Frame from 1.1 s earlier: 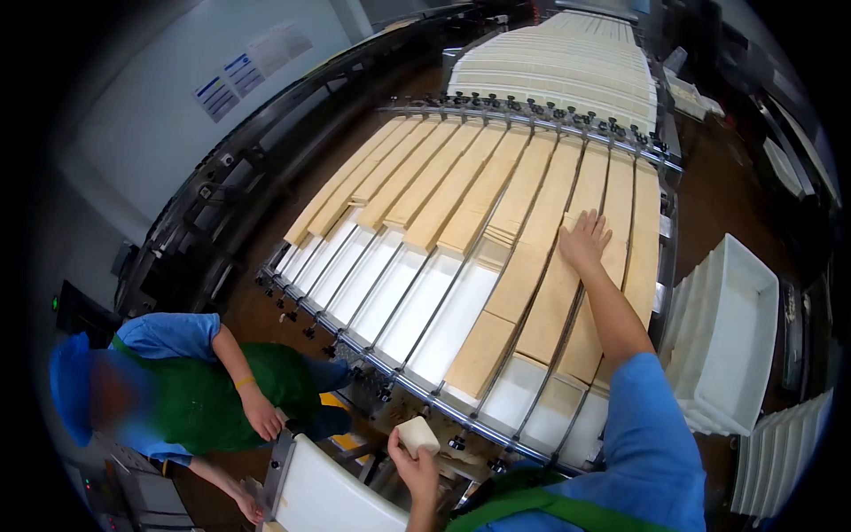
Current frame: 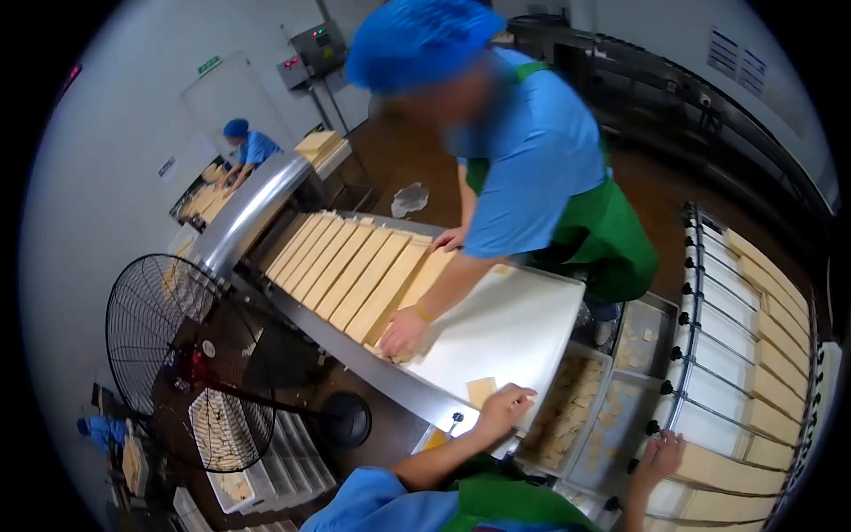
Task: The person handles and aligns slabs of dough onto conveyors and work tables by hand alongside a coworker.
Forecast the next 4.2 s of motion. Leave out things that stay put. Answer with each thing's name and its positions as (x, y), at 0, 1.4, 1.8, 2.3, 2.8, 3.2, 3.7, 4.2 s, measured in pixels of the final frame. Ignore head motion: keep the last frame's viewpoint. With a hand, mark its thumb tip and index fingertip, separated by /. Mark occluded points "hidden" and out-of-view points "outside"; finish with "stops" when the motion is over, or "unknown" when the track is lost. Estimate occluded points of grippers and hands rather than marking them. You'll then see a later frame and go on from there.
long stacked dough slab: (387, 287) (398, 275) (520, 321) (717, 417) (753, 439) (735, 438) (751, 436) (716, 421)
small square dough piece: hidden hidden hidden hidden hidden (686, 414) (500, 398) (506, 395)
left hand: (529, 404)/(532, 392) (394, 338)/(367, 318) (464, 355)/(455, 322) (646, 413)/(667, 379) (683, 419)/(699, 401) (688, 422)/(703, 399) (511, 359)/(497, 335) (395, 343)/(368, 324)
right hand: (653, 443)/(663, 439) (416, 257)/(440, 244) (548, 312)/(586, 321) (727, 417)/(730, 434) (752, 434)/(747, 444) (748, 432)/(757, 447) (699, 403)/(719, 396) (510, 330)/(523, 309)

